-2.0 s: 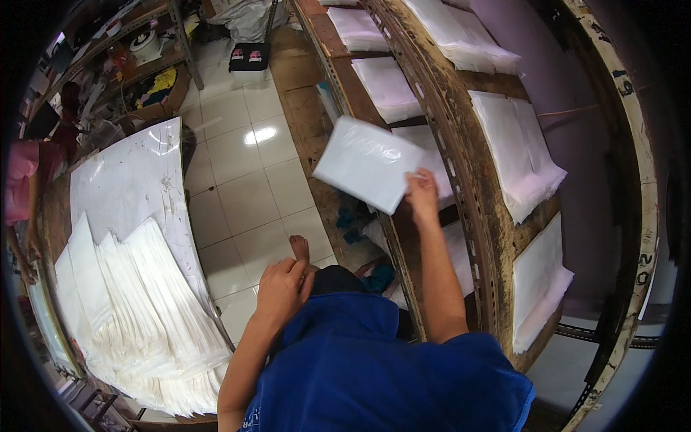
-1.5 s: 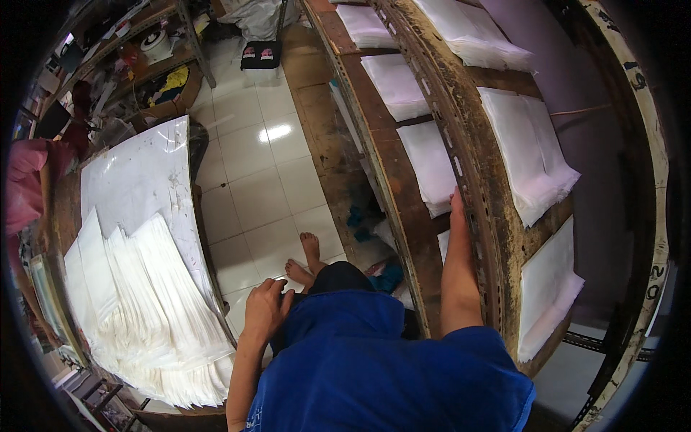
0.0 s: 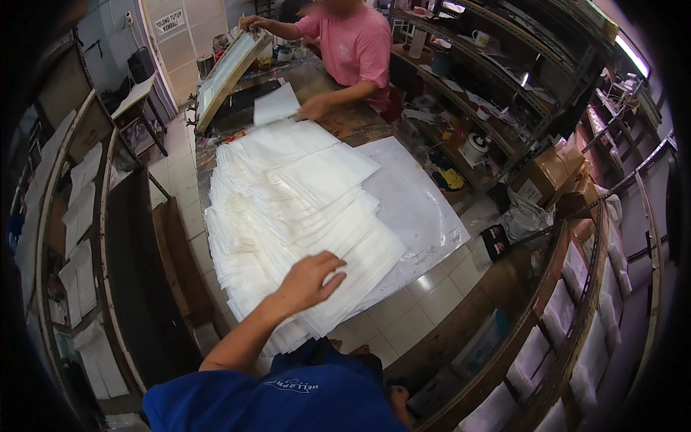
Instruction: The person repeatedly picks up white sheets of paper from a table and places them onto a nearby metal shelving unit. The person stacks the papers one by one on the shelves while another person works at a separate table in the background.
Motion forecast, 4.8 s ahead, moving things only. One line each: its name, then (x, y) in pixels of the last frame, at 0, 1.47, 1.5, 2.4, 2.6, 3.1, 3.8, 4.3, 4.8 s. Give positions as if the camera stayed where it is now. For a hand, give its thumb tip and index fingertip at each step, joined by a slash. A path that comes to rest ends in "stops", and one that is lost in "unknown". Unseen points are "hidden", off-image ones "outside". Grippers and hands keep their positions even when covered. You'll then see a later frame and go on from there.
white printed plastic sheet: hidden (406, 300) (409, 312) outside outside outside hidden hidden hidden
left hand: (345, 276)/(346, 265) (390, 332)/(384, 330) (388, 347)/(383, 344) (310, 393)/(309, 387) (305, 390)/(304, 385) (301, 393)/(299, 387) (336, 373)/(340, 365) (320, 227)/(321, 217) (335, 187)/(334, 180)
right hand: (393, 387)/(393, 387) (400, 357)/(415, 343) (397, 360)/(410, 346) outside outside outside (373, 406)/(374, 403) (353, 403)/(354, 403) (330, 417)/(330, 418)

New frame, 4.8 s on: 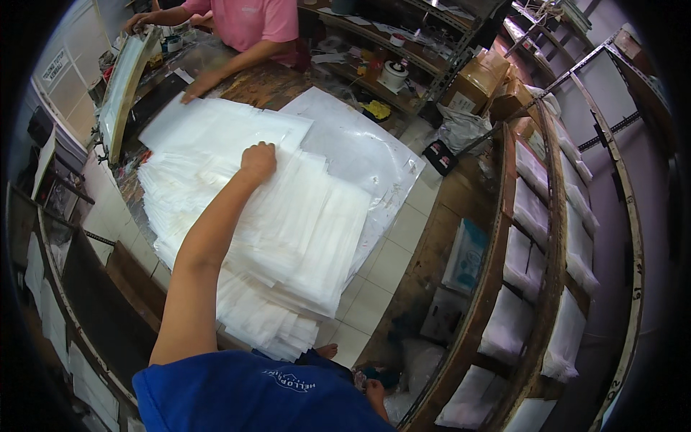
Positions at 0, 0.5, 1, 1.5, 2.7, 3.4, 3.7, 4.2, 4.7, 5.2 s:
white printed plastic sheet: (270, 134) (306, 169) (408, 313) (405, 356) (460, 379) hidden hidden hidden hidden hidden
white printed plastic sheet: hidden hidden hidden hidden hidden hidden hidden (279, 126) (290, 122) (390, 213)
left hand: (273, 160)/(269, 153) (320, 201)/(318, 199) (385, 371)/(396, 362) (394, 327)/(415, 333) (342, 328)/(349, 337) (347, 338)/(351, 344) (370, 359)/(373, 362) (340, 209)/(339, 203) (328, 143)/(326, 140) (368, 242)/(366, 235)
right hand: (368, 381)/(367, 381) (388, 339)/(394, 330) (407, 320)/(406, 315) (411, 398)/(415, 396) (461, 411)/(463, 412) (452, 420)/(450, 421) (450, 409)/(449, 408) (375, 372)/(375, 373) (353, 394)/(353, 395) (373, 348)/(391, 338)

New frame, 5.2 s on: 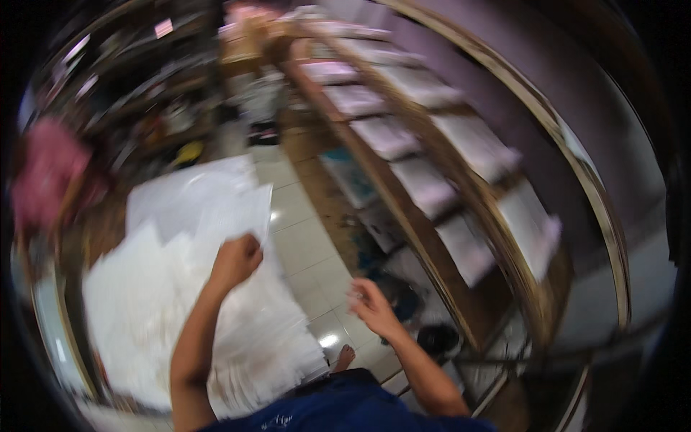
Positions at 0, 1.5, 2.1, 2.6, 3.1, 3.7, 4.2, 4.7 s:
white printed plastic sheet: (240, 221) outside hidden hidden hidden hidden hidden hidden
white printed plastic sheet: hidden hidden hidden hidden (132, 236) (225, 204) (395, 368) (603, 398)
left hand: (258, 251)/(252, 249) (388, 368)/(385, 365) (383, 388)/(378, 381) (284, 382)/(278, 375) (177, 229)/(170, 228) (217, 234)/(214, 233) (349, 396)/(351, 390) (334, 404)/(336, 396)

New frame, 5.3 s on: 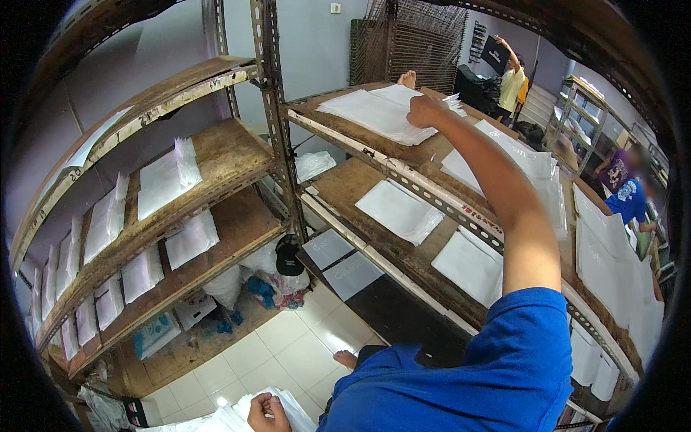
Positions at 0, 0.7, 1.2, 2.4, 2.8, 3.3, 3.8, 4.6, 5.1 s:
white printed plastic sheet: hidden hidden hidden outside outside outside (300, 429) outside (333, 410)
left hand: (273, 399)/(270, 396) outside outside outside outside (316, 427)/(310, 425) outside outside outside
right hand: (414, 114)/(417, 112) (234, 93)/(231, 85) (194, 337)/(198, 335) (324, 339)/(327, 337) (242, 417)/(219, 410) outside (314, 372)/(308, 374) (322, 391)/(318, 393) (335, 374)/(331, 375)

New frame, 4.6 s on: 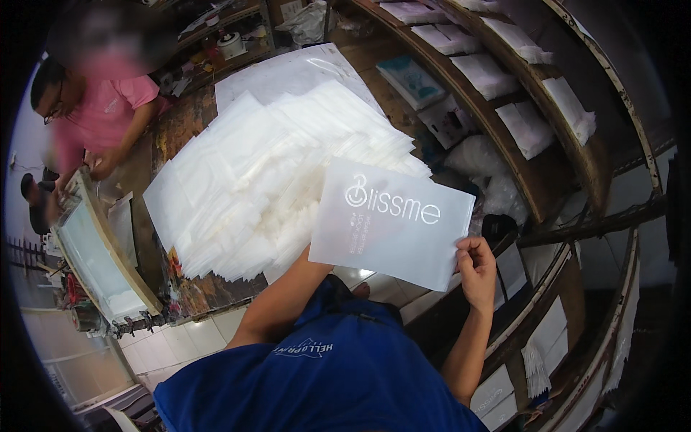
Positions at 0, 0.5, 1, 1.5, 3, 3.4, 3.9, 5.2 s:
white printed plastic sheet: (391, 224) (419, 257) (423, 262) (420, 270) (565, 430) (569, 428) hidden hidden
white printed plastic sheet: hidden hidden hidden (197, 139) (427, 311) (428, 330) (501, 330) (551, 319)
left hand: (346, 191)/(379, 186) (278, 216)/(297, 210) (262, 236)/(268, 218) (251, 131)/(241, 129) (408, 301)/(424, 296) (412, 312)/(428, 305) (460, 350)/(473, 345) (256, 242)/(258, 235)
right hand: (461, 252)/(460, 247) (477, 267)/(476, 263) (474, 269)/(472, 266) (462, 282)/(460, 277) outside outside (526, 376)/(534, 347) (602, 322)/(603, 327)

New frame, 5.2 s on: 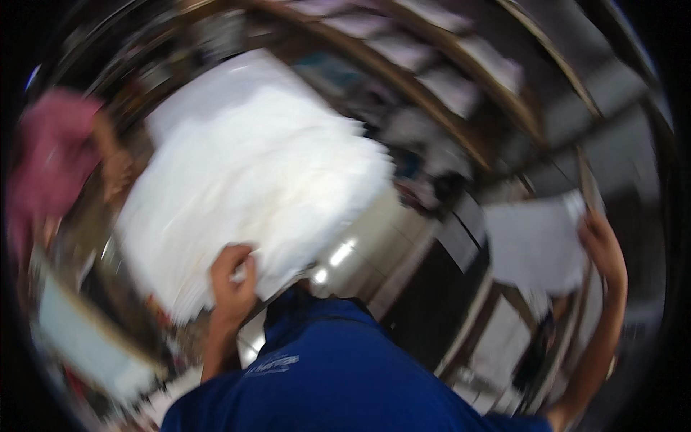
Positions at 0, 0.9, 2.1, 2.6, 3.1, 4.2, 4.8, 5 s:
white printed plastic sheet: (536, 243) (576, 261) (597, 338) stops
white printed plastic sheet: hidden (223, 129) (540, 263) (558, 393) outside hidden outside outside
white printed plastic sheet: hidden hidden hidden hidden hidden (173, 166) (302, 157) (453, 274)
left hand: (250, 255)/(251, 248) (210, 139)/(204, 138) (477, 279)/(489, 274) (466, 349)/(478, 334) (418, 365)/(424, 358) (232, 178)/(223, 173) (279, 184)/(284, 175) (389, 300)/(403, 292)
right hand: (582, 231)/(583, 235) (628, 270)/(630, 267) (545, 301)/(547, 272) unknown

